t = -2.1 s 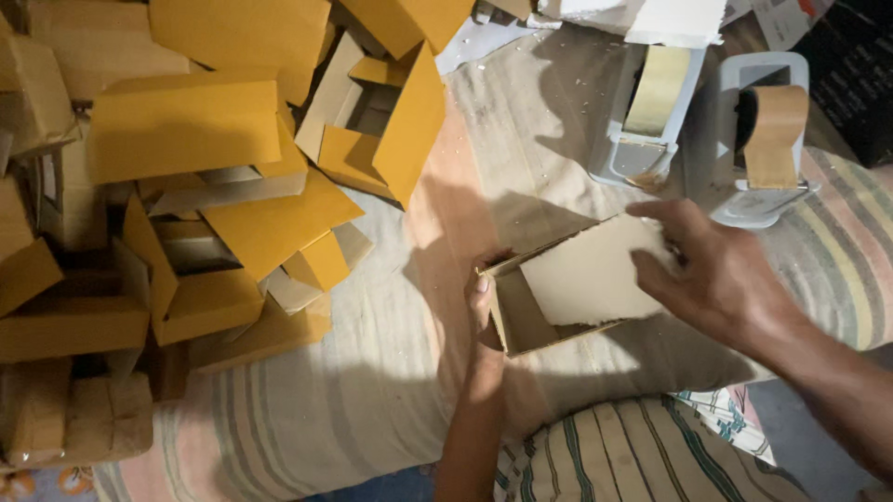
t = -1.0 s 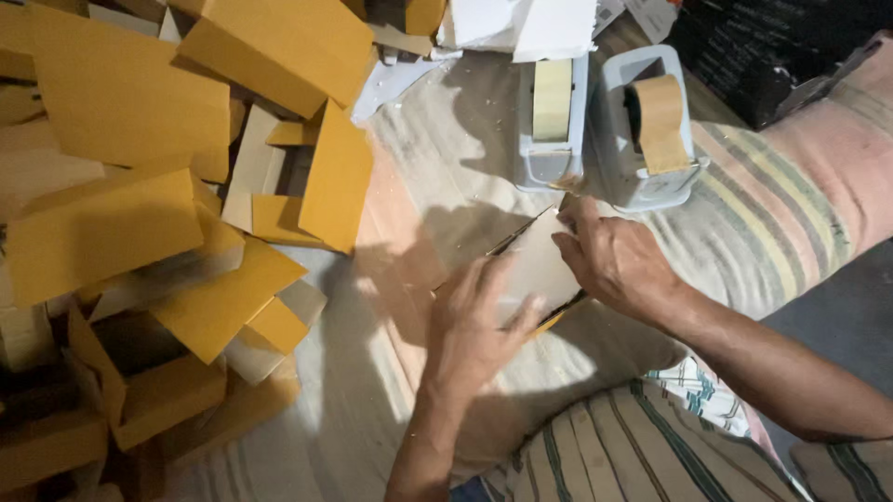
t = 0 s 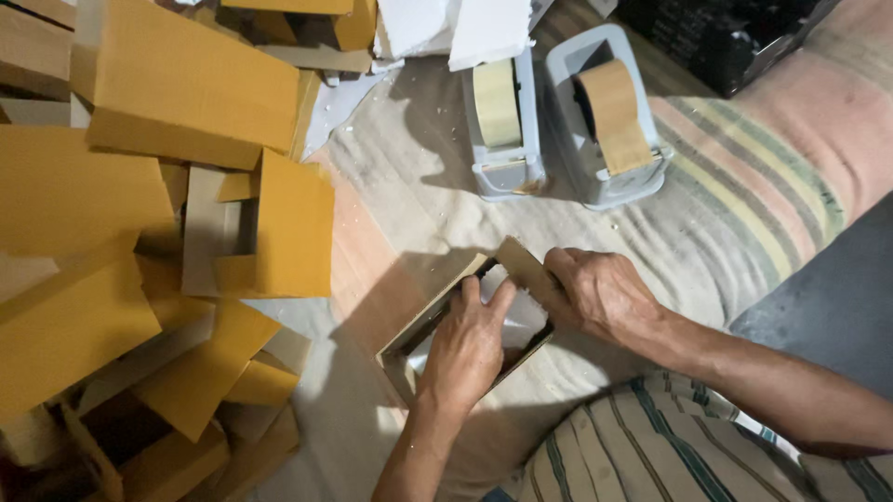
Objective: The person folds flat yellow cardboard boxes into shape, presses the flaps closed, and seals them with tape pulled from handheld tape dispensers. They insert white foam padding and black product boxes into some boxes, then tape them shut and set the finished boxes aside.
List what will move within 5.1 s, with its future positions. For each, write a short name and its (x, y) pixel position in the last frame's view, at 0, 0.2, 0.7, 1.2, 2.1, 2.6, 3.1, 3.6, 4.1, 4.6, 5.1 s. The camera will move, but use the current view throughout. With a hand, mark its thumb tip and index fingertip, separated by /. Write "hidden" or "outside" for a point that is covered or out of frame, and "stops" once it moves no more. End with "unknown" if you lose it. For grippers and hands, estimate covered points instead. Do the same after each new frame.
yellow cardboard box: (472, 323) (467, 329) (469, 345) (487, 289) (479, 278) (477, 279) (470, 279) (473, 284) (481, 284) (483, 279) (472, 298)
white foam sheet: (495, 318) (484, 326) (447, 362) (470, 292) (435, 312) (429, 307) (463, 311) (489, 289) (472, 275) (479, 267) (479, 267)
black smartwatch box: hidden hidden hidden hidden hidden outside outside outside outside outside (571, 217)
left hand: (484, 330)/(507, 280) (480, 333)/(501, 285) (501, 339)/(497, 337) (523, 304)/(541, 267) (535, 242)/(529, 220) (524, 262)/(532, 229) (527, 294)/(542, 251) (498, 305)/(525, 269) (488, 281)/(508, 271) (498, 339)/(486, 306) (480, 343)/(483, 340)
right hand: (544, 285)/(565, 279) (534, 305)/(549, 289) (535, 316)/(527, 290) (569, 260)/(583, 249) (550, 242)/(549, 214) (556, 244)/(555, 211) (550, 245)/(544, 214) (549, 249)/(548, 219) outside outside (640, 260)/(549, 185)

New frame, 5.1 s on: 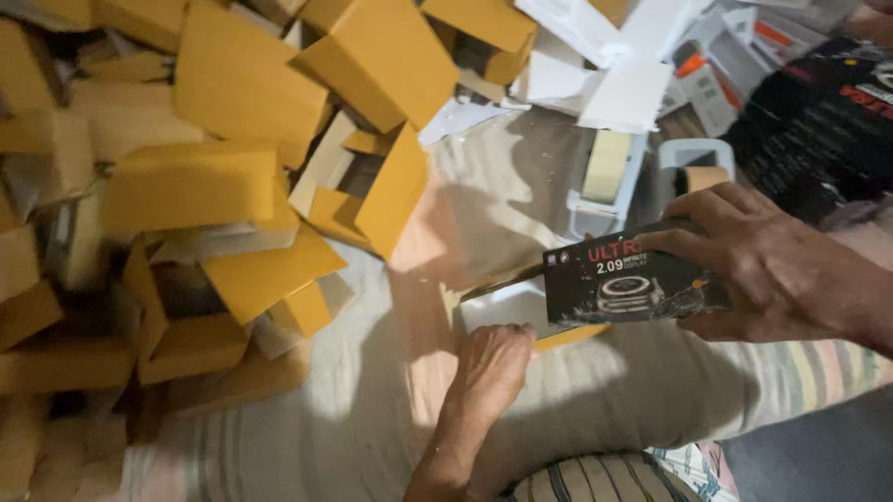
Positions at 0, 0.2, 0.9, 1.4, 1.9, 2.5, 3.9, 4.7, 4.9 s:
yellow cardboard box: (523, 310) (515, 312) (517, 302) (534, 299) (533, 302) (532, 291) (542, 302) stops
black smartwatch box: (635, 276) (620, 280) (537, 299) (535, 300) (547, 291) (563, 284) (548, 299) (563, 300) (559, 303)
left hand: (515, 350)/(519, 348) (513, 352)/(519, 350) (543, 340)/(517, 328) (545, 335)/(531, 256) (571, 331)/(544, 235) (589, 330)/(573, 217) (567, 318)/(571, 319) (568, 333)/(566, 284) (553, 323)/(563, 273)
right hand: (694, 320)/(643, 232) (682, 323)/(618, 241) (590, 333)/(530, 257) (571, 332)/(517, 244) (576, 293)/(529, 210) (605, 297)/(607, 251) (616, 304)/(619, 279) (632, 326)/(613, 294) (590, 363)/(588, 314)

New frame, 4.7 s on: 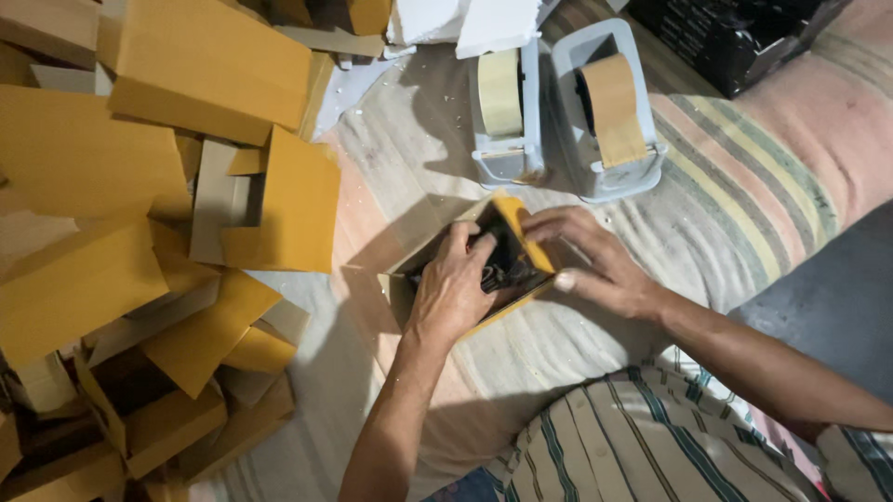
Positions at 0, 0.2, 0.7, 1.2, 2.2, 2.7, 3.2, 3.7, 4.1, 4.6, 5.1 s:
yellow cardboard box: (472, 268) (473, 270) (473, 276) (470, 277) (465, 281) (481, 272) (474, 275) (476, 311) (477, 314) (474, 314) (465, 307)
black smartwatch box: (486, 265) (481, 271) (466, 280) (449, 285) (449, 285) hidden hidden hidden hidden hidden hidden
left hand: (509, 291)/(492, 241) (492, 285)/(484, 232) (486, 286)/(483, 249) (455, 350)/(400, 321) (438, 313)/(377, 281) (435, 318)/(386, 286) (409, 324)/(390, 285) (465, 318)/(412, 308) (471, 295)/(423, 268) (467, 301)/(417, 276) (455, 298)/(411, 280)
right hand: (553, 277)/(533, 242) (532, 320)/(520, 268) (528, 303)/(512, 251) (525, 313)/(498, 265) (521, 275)/(501, 209) (428, 330)/(424, 263) (444, 271)/(442, 229) (517, 328)/(540, 278) (508, 341)/(493, 273) (506, 321)/(494, 272) (474, 366)/(464, 292)

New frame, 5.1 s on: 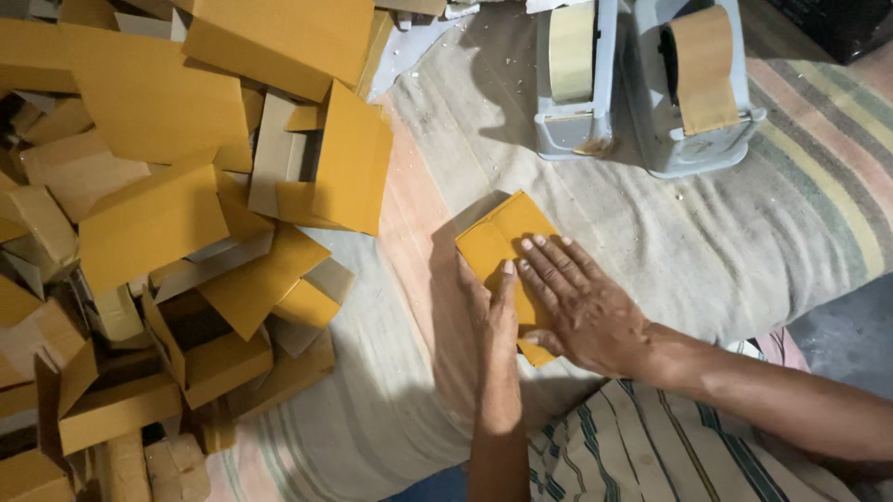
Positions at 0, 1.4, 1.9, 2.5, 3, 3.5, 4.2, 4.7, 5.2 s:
yellow cardboard box: (519, 273) (546, 283) (539, 291) (541, 295) (542, 294) (547, 286) (571, 257) (605, 270) (607, 278)
left hand: (508, 264)/(462, 244) (506, 245)/(477, 247) (583, 242)/(574, 241) (557, 237)/(541, 225) (536, 263)/(505, 224) (488, 233)/(479, 208) (698, 295)/(630, 197) (510, 277)/(457, 242) (536, 304)/(511, 268)
right hand: (527, 332)/(522, 256) (601, 335)/(610, 272) (572, 317)/(591, 256) (573, 316)/(591, 254) (574, 321)/(586, 258) (592, 335)/(568, 308) (649, 236)/(629, 224) (687, 241)/(658, 233) (688, 266)/(654, 258)

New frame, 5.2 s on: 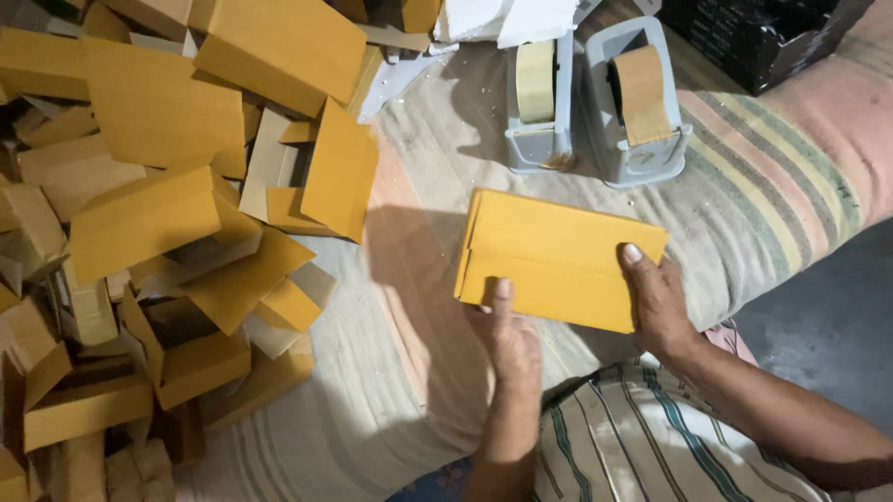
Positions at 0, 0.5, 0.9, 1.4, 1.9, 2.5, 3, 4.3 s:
yellow cardboard box: (561, 262) (535, 275) (543, 287) (669, 252) (674, 229) (667, 229) stops
brown tape roll: (639, 86) (639, 86) (639, 86) (639, 86) (639, 86) (633, 76) (635, 66) (634, 55)
left hand: (496, 278)/(477, 251) (494, 266)/(478, 247) (516, 268)/(498, 246) (660, 204)/(652, 185) (663, 184)/(647, 171) (656, 182)/(636, 171) (650, 184)/(628, 176) (658, 180)/(643, 172)
right hand: (630, 253)/(604, 252) (592, 310)/(591, 284) (604, 326)/(592, 300) (688, 261)/(679, 241) (733, 137)/(736, 147) (662, 114)/(667, 129) (666, 106)/(670, 121) (679, 150)/(699, 106)

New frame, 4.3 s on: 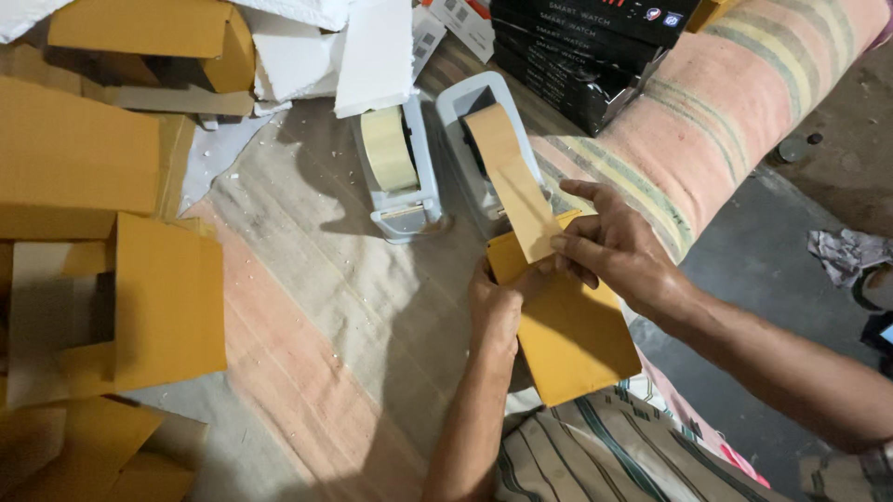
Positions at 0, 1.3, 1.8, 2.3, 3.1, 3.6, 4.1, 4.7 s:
left hand: (544, 259)/(526, 245) (549, 273)/(525, 253) (548, 279)/(522, 257) (551, 281)/(521, 259) (549, 288)/(517, 257) (537, 272)/(514, 253) (538, 258)/(516, 247) (536, 260)/(515, 248)
right hand: (560, 239)/(564, 184) (562, 250)/(570, 198) (562, 249)/(567, 198) (560, 259)/(580, 206) (538, 282)/(578, 189) (552, 256)/(556, 221) (552, 261)/(557, 221) (548, 267)/(558, 228)

